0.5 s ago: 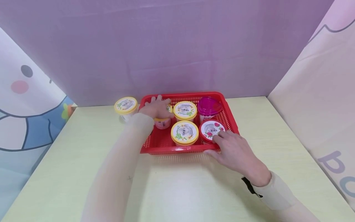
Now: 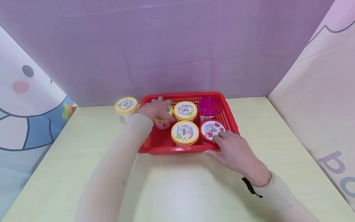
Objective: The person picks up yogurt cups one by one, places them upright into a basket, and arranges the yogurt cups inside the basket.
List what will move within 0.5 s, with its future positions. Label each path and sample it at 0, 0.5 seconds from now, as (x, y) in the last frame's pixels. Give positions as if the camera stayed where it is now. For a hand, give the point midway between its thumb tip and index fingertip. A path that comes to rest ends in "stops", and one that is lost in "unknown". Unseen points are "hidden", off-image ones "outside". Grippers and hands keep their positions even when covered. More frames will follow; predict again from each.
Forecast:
left hand: (171, 112) (171, 103)

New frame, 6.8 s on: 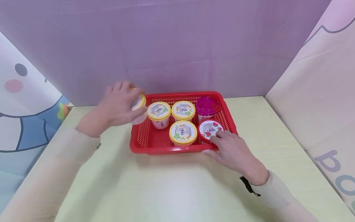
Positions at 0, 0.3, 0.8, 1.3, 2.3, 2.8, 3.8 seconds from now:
pale yogurt cup with yellow-rimmed lid: (135, 108) (143, 110) (152, 120) (155, 128) (157, 134) stops
left hand: (144, 102) (153, 107) (163, 118) (164, 125) (167, 134) (169, 137) (169, 135)

